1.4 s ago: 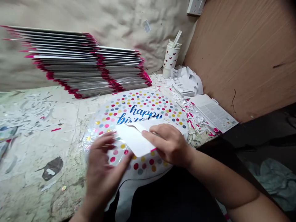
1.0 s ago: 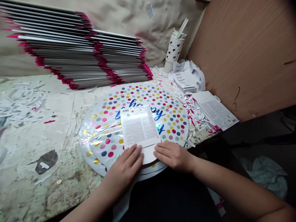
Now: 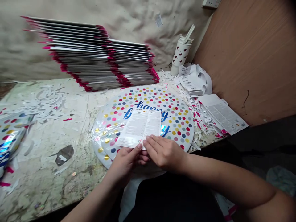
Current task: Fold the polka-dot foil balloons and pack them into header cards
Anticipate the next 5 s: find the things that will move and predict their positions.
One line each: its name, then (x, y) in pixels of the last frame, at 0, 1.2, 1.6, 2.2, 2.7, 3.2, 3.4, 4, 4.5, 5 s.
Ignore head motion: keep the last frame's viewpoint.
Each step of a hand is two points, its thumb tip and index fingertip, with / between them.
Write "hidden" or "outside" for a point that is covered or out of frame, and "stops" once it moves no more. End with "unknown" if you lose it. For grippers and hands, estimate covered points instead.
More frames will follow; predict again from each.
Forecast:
white and pink header card pack: (141, 129) (150, 127) (186, 91) (130, 40) (128, 35) hidden hidden hidden hidden hidden
left hand: (147, 145)/(147, 151) (143, 131)/(142, 132) (159, 99)/(164, 83) (127, 42)/(130, 37) (155, 174)/(163, 164) (158, 170)/(160, 172) (160, 163)/(160, 162) (147, 171)/(152, 166) (147, 152)/(144, 155) (114, 154)/(118, 131)
right hand: (148, 151)/(145, 142) (170, 143)/(178, 141) (206, 87)/(202, 81) (189, 107)/(187, 104) (159, 103)/(158, 96) (205, 150)/(200, 149) (188, 152)/(182, 144) (169, 169)/(162, 160) (156, 152)/(155, 153) (165, 157)/(157, 151)

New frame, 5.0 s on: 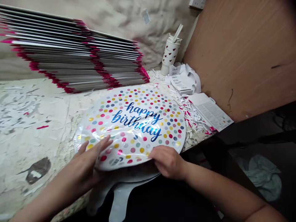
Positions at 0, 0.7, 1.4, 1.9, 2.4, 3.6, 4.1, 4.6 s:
polka-dot happy birthday foil balloon: (132, 126) (132, 109) (131, 113) (131, 114) (113, 114) (124, 124) (130, 143) (124, 134)
right hand: (158, 161)/(149, 156) (170, 108)/(170, 111) (137, 137)/(133, 119) (161, 113)/(168, 104) (96, 152)/(78, 140) (145, 143)/(136, 144) (160, 151)/(153, 152) (145, 118)/(151, 125)

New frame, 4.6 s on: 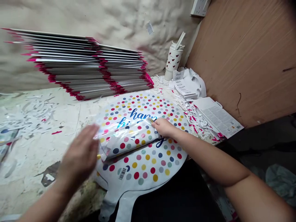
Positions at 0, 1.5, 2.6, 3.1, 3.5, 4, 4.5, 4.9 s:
polka-dot happy birthday foil balloon: (129, 139) (168, 160) (160, 137) (153, 128) (157, 128) (162, 128) (154, 120) (153, 123)
white and pink header card pack: (218, 116) (218, 116) (218, 116) (219, 113) (159, 146) (159, 153) (152, 166) (148, 169)
left hand: (99, 143)/(101, 126) (156, 165)/(166, 157) (162, 139)/(155, 143) (148, 133)/(147, 129) unknown
right hand: (149, 124)/(155, 130) (177, 161)/(167, 160) (160, 138)/(163, 124) (245, 131)/(230, 123) (155, 166)/(151, 156) (170, 131)/(170, 129) (158, 120)/(159, 121) (159, 122)/(160, 123)

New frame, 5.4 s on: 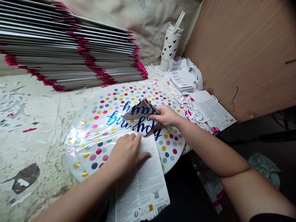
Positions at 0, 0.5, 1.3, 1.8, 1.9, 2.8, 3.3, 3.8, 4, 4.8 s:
polka-dot happy birthday foil balloon: (142, 117) (143, 123) (141, 128) (137, 129) (137, 129) (138, 138) hidden hidden hidden hidden
white and pink header card pack: (141, 178) (143, 178) (145, 182) (143, 184) (144, 184) (143, 186) (112, 163) (121, 143) (125, 145) (147, 163)
left hand: (149, 151)/(140, 145) (150, 148)/(146, 151) (150, 153)/(152, 154) (156, 152)/(156, 146) (156, 151)/(156, 148) (151, 152)/(153, 155) (124, 153)/(124, 139) (122, 157)/(106, 132) (117, 148)/(116, 141) (132, 149)/(132, 164)
right hand: (150, 118)/(151, 118) (154, 124)/(154, 121) (148, 130)/(148, 125) (140, 125)/(140, 124) (140, 126)/(140, 124) (141, 140)/(136, 141) (144, 153)/(132, 139) (145, 149)/(145, 129) (151, 121)/(146, 118) (136, 141)/(135, 143)

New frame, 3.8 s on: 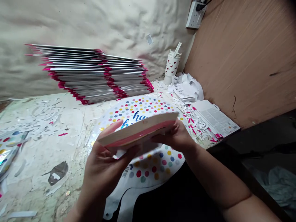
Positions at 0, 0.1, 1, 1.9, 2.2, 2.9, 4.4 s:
white and pink header card pack: (139, 134) (140, 137) (156, 160) (142, 148) (149, 140) (150, 134) (158, 138)
left hand: (138, 148)/(127, 130) (134, 142)/(133, 138) (142, 149)/(142, 162) (131, 157)/(124, 141) (142, 169)/(150, 161) (138, 170)/(143, 157) (147, 149)/(148, 156)
right hand: (154, 142)/(153, 128) (157, 122)/(154, 121) (145, 143)/(144, 145) (153, 149)/(142, 141) (166, 163)/(159, 161) (162, 155)/(154, 145) (161, 155)/(162, 159)

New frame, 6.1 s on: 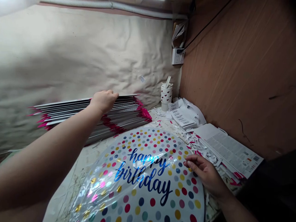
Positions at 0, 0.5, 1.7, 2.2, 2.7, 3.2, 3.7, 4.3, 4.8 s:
white and pink header card pack: (121, 96) (125, 98) (123, 99) (111, 97) (119, 101) (119, 101) hidden hidden hidden
polka-dot happy birthday foil balloon: (142, 178) (142, 178) (142, 178) (142, 178) (142, 178) (155, 184) (147, 182) (148, 180) (140, 184)
left hand: (113, 101)/(118, 97) (118, 104)/(121, 102) (119, 105)/(122, 102) (106, 103)/(109, 103) unknown
right hand: (188, 163)/(186, 160) (188, 164)/(184, 162) (182, 169)/(180, 167) (182, 171)/(179, 169) outside outside outside outside (201, 202)/(183, 187)

